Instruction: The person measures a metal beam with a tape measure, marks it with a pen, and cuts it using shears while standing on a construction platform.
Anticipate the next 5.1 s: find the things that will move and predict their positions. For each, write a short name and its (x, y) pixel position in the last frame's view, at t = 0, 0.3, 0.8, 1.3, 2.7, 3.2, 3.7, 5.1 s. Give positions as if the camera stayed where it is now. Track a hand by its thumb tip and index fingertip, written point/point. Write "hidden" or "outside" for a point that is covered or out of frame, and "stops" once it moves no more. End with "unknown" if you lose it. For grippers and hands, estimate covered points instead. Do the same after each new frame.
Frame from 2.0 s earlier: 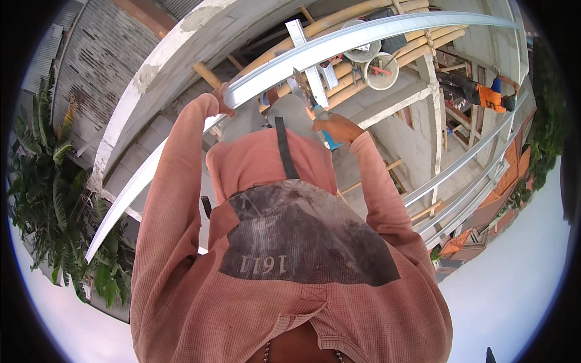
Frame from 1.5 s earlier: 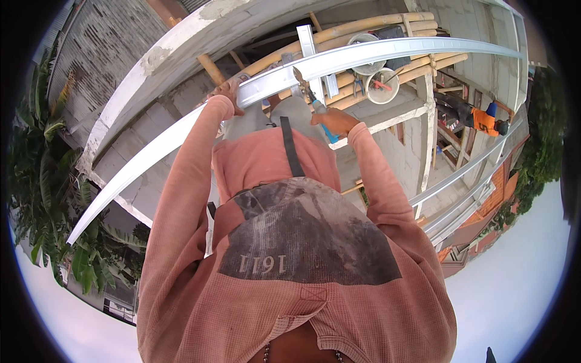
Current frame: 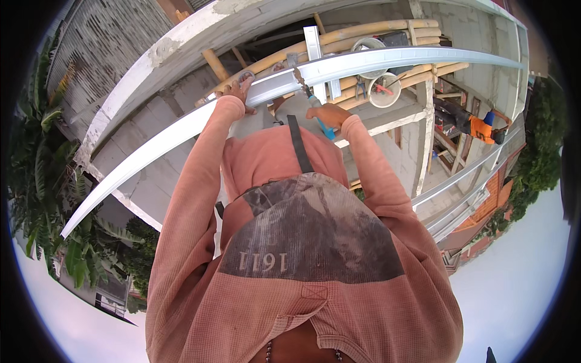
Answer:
long silver metal channel beam: (294, 78) (296, 78) (300, 77) (301, 81) (304, 80) stops
blue-handled metal shears: (313, 101) (314, 100) (316, 104) (319, 111) (316, 108) (318, 111) (323, 113) (319, 117)
left hand: (254, 114)/(252, 77) (255, 114)/(253, 78) (256, 112)/(253, 81) (256, 112)/(255, 84) (261, 108)/(254, 86) (261, 107)/(253, 86) (257, 98)/(256, 91) (257, 102)/(256, 91)
right hand: (308, 114)/(311, 118) (309, 114)/(312, 118) (312, 126)/(311, 125) (320, 136)/(317, 132) (302, 112)/(312, 114) (308, 122)/(317, 127) (322, 133)/(317, 129) (314, 128)/(329, 129)

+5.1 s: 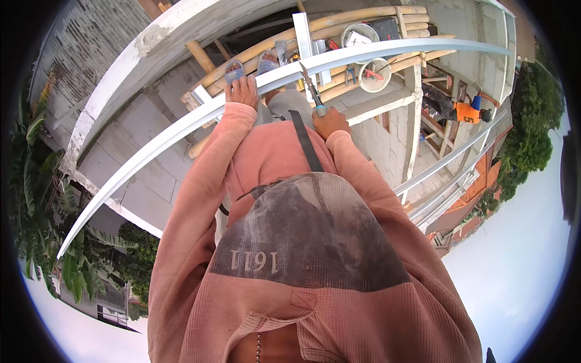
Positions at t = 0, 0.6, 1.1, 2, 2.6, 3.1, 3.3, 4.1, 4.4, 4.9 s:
blue-handled metal shears: (318, 103) (320, 101) (316, 104) (326, 114) (327, 104) (326, 105) (325, 106) (323, 105) (324, 108) (316, 113)
left hand: (251, 89)/(250, 78) (256, 95)/(251, 76) (253, 93)/(251, 78) (253, 94)/(245, 63) (249, 97)/(250, 64) (248, 98)/(253, 66) (248, 98)/(253, 67) (247, 92)/(258, 71) (246, 92)/(256, 69) (245, 98)/(253, 67)
right hand: (314, 113)/(328, 114) (312, 110)/(329, 117) (312, 118)/(321, 119) (320, 116)/(324, 122) (314, 102)/(328, 108) (310, 104)/(327, 109) (310, 103)/(327, 109) (310, 114)/(324, 118) (318, 127)/(321, 124) (310, 134)/(309, 127)

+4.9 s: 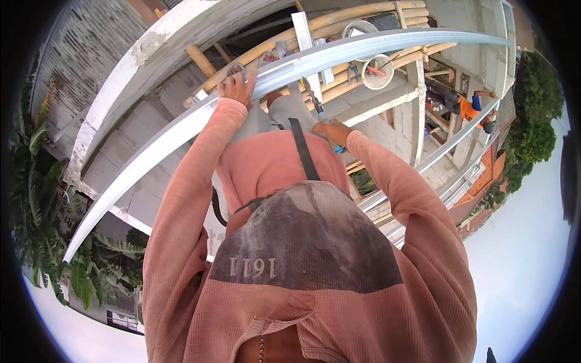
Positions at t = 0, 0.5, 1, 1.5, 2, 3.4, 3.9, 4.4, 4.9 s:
blue-handled metal shears: (320, 113) (317, 109) (315, 103) (310, 104) (313, 104) (317, 104) (310, 103) (315, 102) (349, 117)
right hand: (315, 136)/(314, 128) (315, 116)/(323, 114) (303, 109)/(315, 113) (310, 120)/(312, 121) (318, 126)/(319, 125) (325, 123)/(332, 125) (315, 118)/(328, 120) (318, 122)/(328, 120) (313, 126)/(312, 134)

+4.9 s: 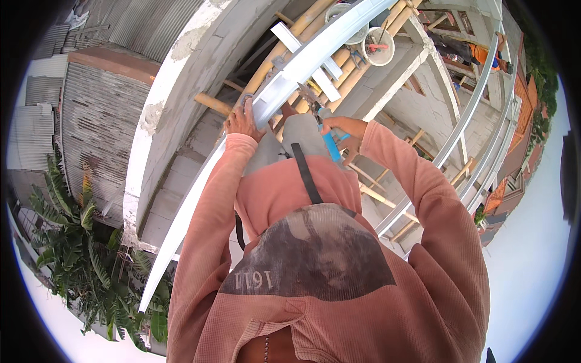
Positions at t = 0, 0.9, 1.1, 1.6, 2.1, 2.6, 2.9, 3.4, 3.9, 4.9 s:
long silver metal channel beam: (289, 79) (294, 64) (285, 64) (216, 32) (198, 33) (321, 46) (313, 65) (284, 104) (281, 114) (276, 90)
blue-handled metal shears: (322, 118) (324, 106) (326, 93) (347, 70) stops
left hand: (261, 132)/(249, 98) (250, 134)/(234, 110) (234, 131)/(231, 128) (256, 125)/(253, 132) (275, 116)/(269, 116) (242, 146)/(245, 143) (260, 148)/(241, 128) (238, 176)/(221, 174) (205, 223)/(202, 200) (173, 296)/(153, 258)
right hand: (324, 130)/(329, 138) (312, 118)/(327, 118) (311, 100)/(325, 107) (339, 83)/(353, 78) (340, 87)/(349, 74) (348, 35)/(346, 44) (330, 31)/(338, 42) (354, 39)/(336, 39) (350, 41)/(357, 42) (336, 62)/(314, 47)

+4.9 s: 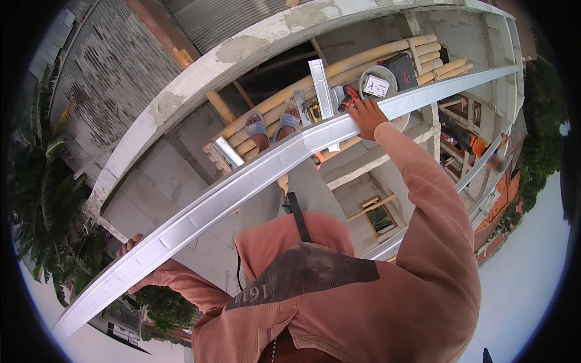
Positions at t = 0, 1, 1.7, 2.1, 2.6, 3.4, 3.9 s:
long silver metal channel beam: (304, 143) (226, 229) (173, 197) (194, 237) (198, 267) (224, 227) (258, 263)
left hand: (134, 299)/(121, 255) (385, 135)/outside (396, 129)/(411, 71) unknown
right hand: (360, 128)/(347, 107) (259, 180)/(241, 162) (222, 168)/(203, 148) (246, 162)/(224, 139) (271, 195)/(255, 166) (344, 164)/(335, 124) (386, 193)/(381, 158)

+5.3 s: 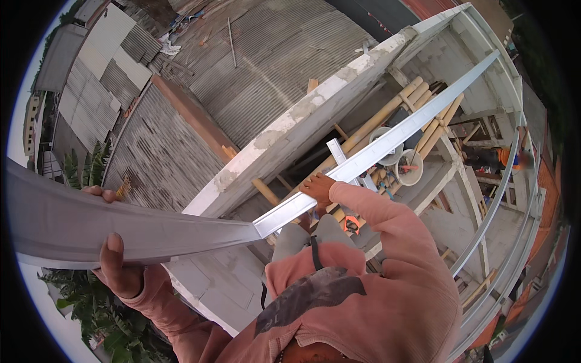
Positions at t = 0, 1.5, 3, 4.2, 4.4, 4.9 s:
long silver metal channel beam: (258, 229) (229, 251) (274, 245) (256, 240) (321, 155) (359, 149)
left hand: (111, 239)/(79, 192) (165, 184)/(118, 126) (156, 321)/(141, 301) (260, 188)/(204, 126) (326, 164)/(305, 99) (346, 172)/(347, 134)
right hand: (319, 207)/(303, 189) (294, 228)/(281, 207) (392, 179)/(373, 151) (301, 216)/(286, 200) unknown

